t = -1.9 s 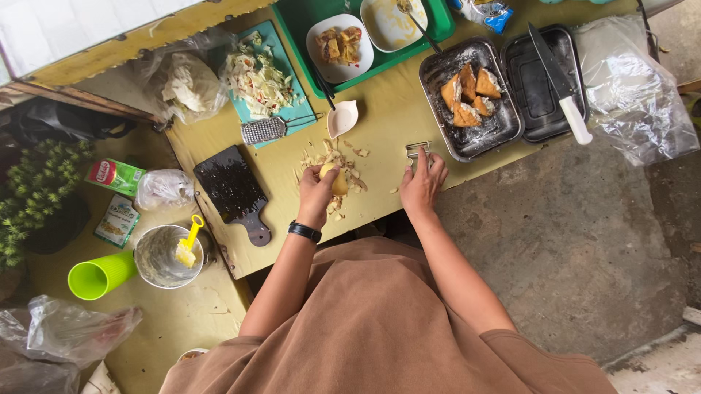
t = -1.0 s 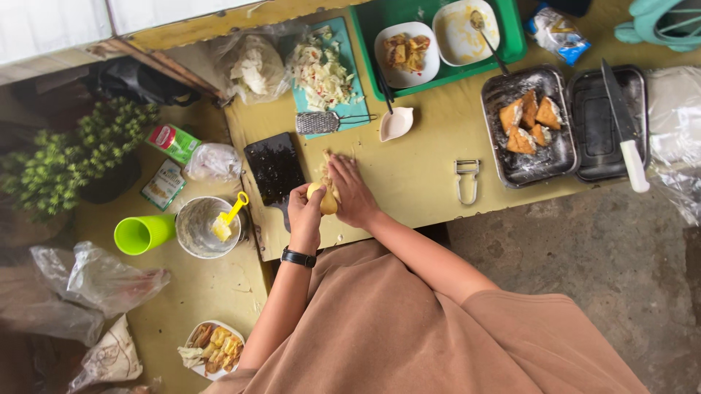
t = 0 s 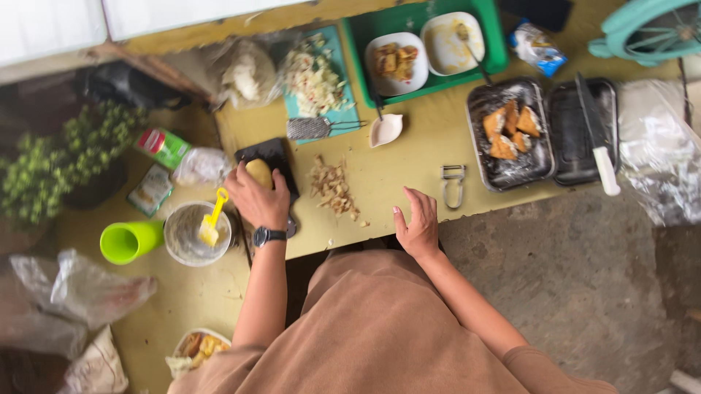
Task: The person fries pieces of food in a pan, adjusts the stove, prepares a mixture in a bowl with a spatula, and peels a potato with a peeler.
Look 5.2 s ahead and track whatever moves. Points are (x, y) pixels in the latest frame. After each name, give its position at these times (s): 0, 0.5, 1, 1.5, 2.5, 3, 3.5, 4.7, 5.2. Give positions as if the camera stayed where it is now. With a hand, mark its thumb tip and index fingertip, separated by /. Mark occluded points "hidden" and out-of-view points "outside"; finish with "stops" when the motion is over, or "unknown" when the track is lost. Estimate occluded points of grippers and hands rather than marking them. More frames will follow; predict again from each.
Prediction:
left hand: (275, 173)/(240, 163) (497, 262)/(511, 240) (633, 330)/(625, 313) (676, 277)/(666, 274) outside outside outside outside outside
right hand: (396, 209)/(406, 188) (502, 259)/(530, 249) (612, 342)/(621, 341) (687, 311)/(683, 306) outside outside outside outside outside

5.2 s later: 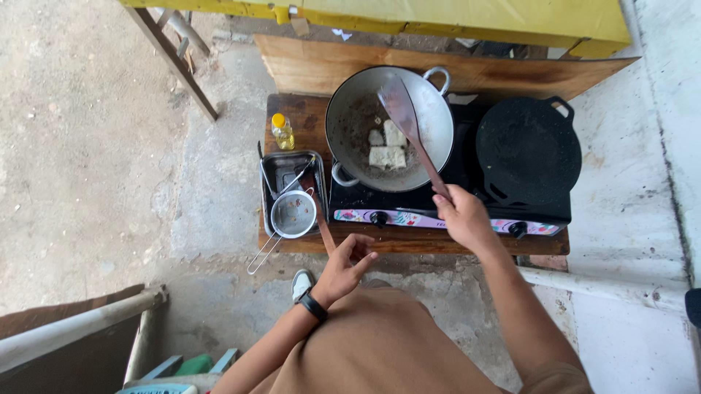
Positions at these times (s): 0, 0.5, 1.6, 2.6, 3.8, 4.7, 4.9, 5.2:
dark wooden spatula: (416, 139) (473, 138) (426, 108) (453, 127) (465, 140) (452, 147) (445, 145) (442, 145)
square fried food piece: (394, 134) (394, 134) (384, 118) (415, 112) (429, 111) stops
rectangular fried food piece: (387, 156) (387, 156) (387, 156) (387, 156) (387, 156) (381, 142) (377, 144) (372, 145)
left hand: (374, 256)/(372, 244) (371, 238)/(370, 236) (360, 255)/(361, 254) (360, 256)/(361, 256) (358, 258)/(360, 258) (356, 263)/(357, 262) stops
right hand: (437, 199)/(435, 193) (507, 146)/(512, 142) (457, 130)/(460, 120) (485, 147)/(487, 138) (503, 148)/(501, 139) (483, 163)/(482, 152) (477, 155)/(475, 145) (469, 156)/(467, 147)

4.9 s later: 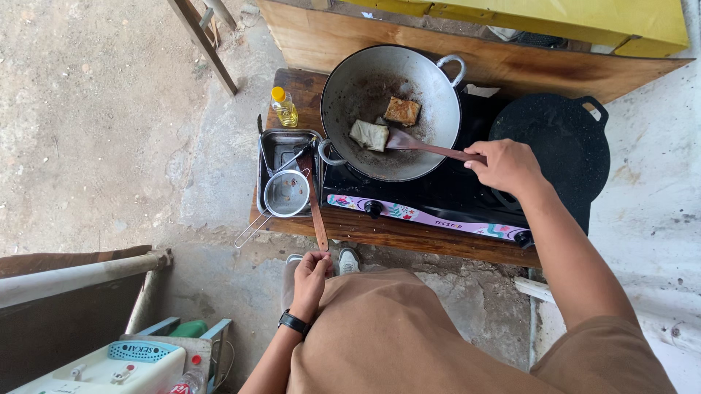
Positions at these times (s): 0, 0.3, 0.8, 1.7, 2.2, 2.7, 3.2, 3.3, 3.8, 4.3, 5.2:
dark wooden spatula: (434, 149) (432, 148) (427, 160) (418, 175) (431, 155) (420, 153) (429, 147) (429, 142) (425, 139) (316, 180) (273, 201)
square fried food piece: (402, 112) (402, 112) (402, 112) (402, 112) (402, 112) (402, 112) (393, 120) (396, 118) (421, 105) stops
rectangular fried food piece: (369, 136) (362, 137) (361, 135) (375, 137) (391, 128) stops
black stove knob: (373, 208) (373, 208) (373, 208) (373, 208) (373, 208) (373, 208) (373, 208) (373, 208) (394, 195) (402, 202) (402, 202)
left hand: (326, 257)/(329, 256) (324, 260)/(326, 259) (325, 259)/(327, 258) (327, 260)/(329, 260) (327, 262)/(330, 260) (327, 263)/(330, 262) (341, 260)/(340, 259) (357, 250)/(352, 248) (396, 200)/(386, 205) (390, 237)/(383, 237) (313, 254)/(326, 245)
right hand: (468, 165)/(469, 153) (461, 163)/(461, 153) (457, 180)/(459, 168) (452, 201)/(455, 190) (462, 185)/(466, 176) (453, 184)/(457, 176) (456, 179)/(460, 176) (455, 179)/(459, 174) (442, 192)/(445, 185) (342, 221)/(344, 207) (351, 236)/(363, 217)

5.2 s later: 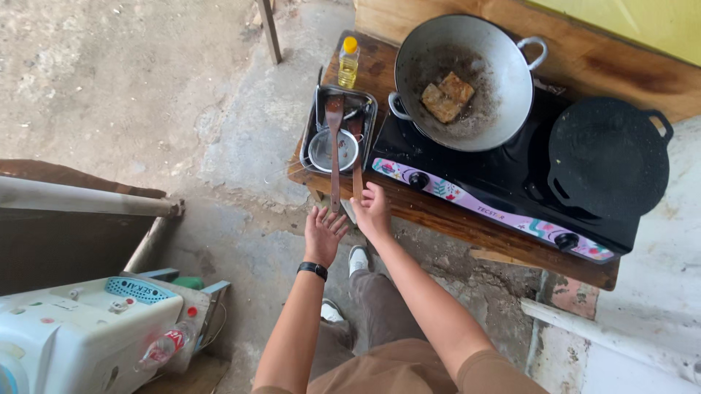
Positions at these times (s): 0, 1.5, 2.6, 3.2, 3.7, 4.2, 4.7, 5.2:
black stove knob: (418, 180) (394, 132) (395, 150) (385, 152) (385, 152) hidden hidden hidden
left hand: (314, 213)/(328, 209) (319, 162)/(308, 157) (327, 182)/(322, 173) (302, 289)/(290, 282) (312, 353)/(312, 357) outside outside outside
right hand: (353, 204)/(369, 189) (392, 126)/(401, 128) (388, 154)/(397, 156) (406, 270)/(424, 246) (394, 307)/(396, 303) (336, 383)/(333, 367) outside outside

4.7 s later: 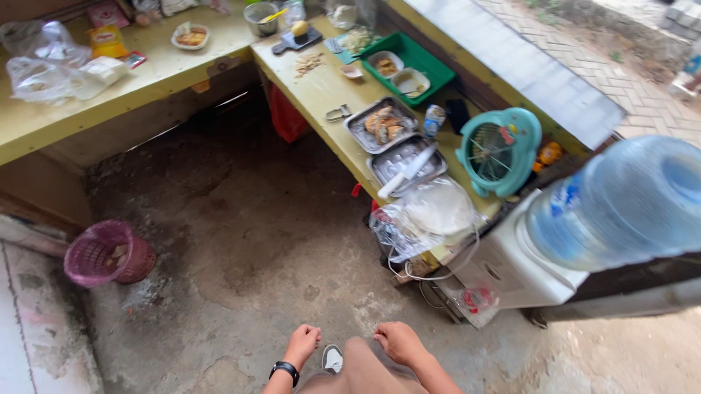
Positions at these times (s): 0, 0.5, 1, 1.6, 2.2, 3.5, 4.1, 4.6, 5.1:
round metal bowl: (261, 17) (261, 17) (261, 17) (261, 17) (261, 17) (294, 20) (340, 64) (351, 74) (351, 77)
yellow plastic spatula: (273, 15) (273, 15) (273, 15) (273, 15) (273, 15) (302, 26) (335, 73) (352, 83) (352, 88)
left hand: (321, 321)/(321, 327) (290, 234)/(290, 243) (274, 180)/(276, 187) (255, 111)/(255, 116) (283, 83)/(284, 88) (289, 33)/(293, 41) (324, 67)/(322, 75) (338, 75)/(336, 86) (292, 28)/(286, 31)
right hand: (375, 338)/(377, 338) (328, 226)/(333, 222) (321, 127)/(323, 127) (295, 90)/(298, 91) (306, 66)/(314, 71) (303, 49)/(305, 53) (310, 69)/(312, 73) (326, 98)/(329, 103) (322, 49)/(324, 54)

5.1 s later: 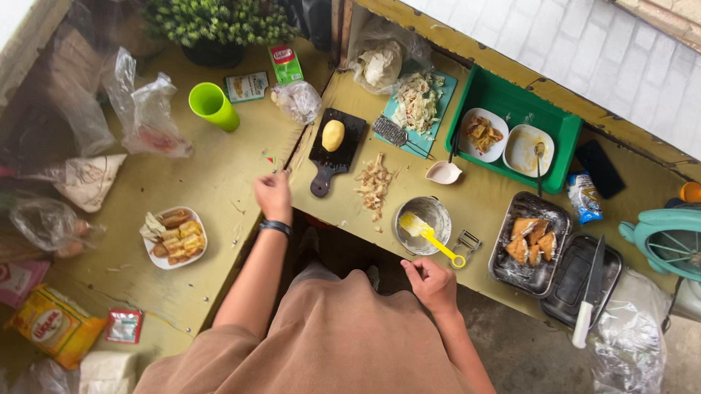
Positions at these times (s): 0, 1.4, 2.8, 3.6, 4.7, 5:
yellow plastic spatula: (430, 239) (430, 239) (430, 239) (430, 239) (445, 240) (452, 238)
lime green plastic cup: (214, 106) (406, 192) (433, 200) (434, 187) (269, 117) (269, 117)
left hand: (281, 172)/(272, 178) (395, 209)/(411, 178) (414, 213)/(433, 189) (425, 209)/(428, 174) (312, 178)/(293, 170) (419, 241)/(403, 207)
right hand: (406, 263)/(415, 270) (429, 270)/(431, 281) (459, 267)/(462, 276) (452, 270)/(455, 279) (454, 255)/(465, 249) (461, 247)/(464, 248)

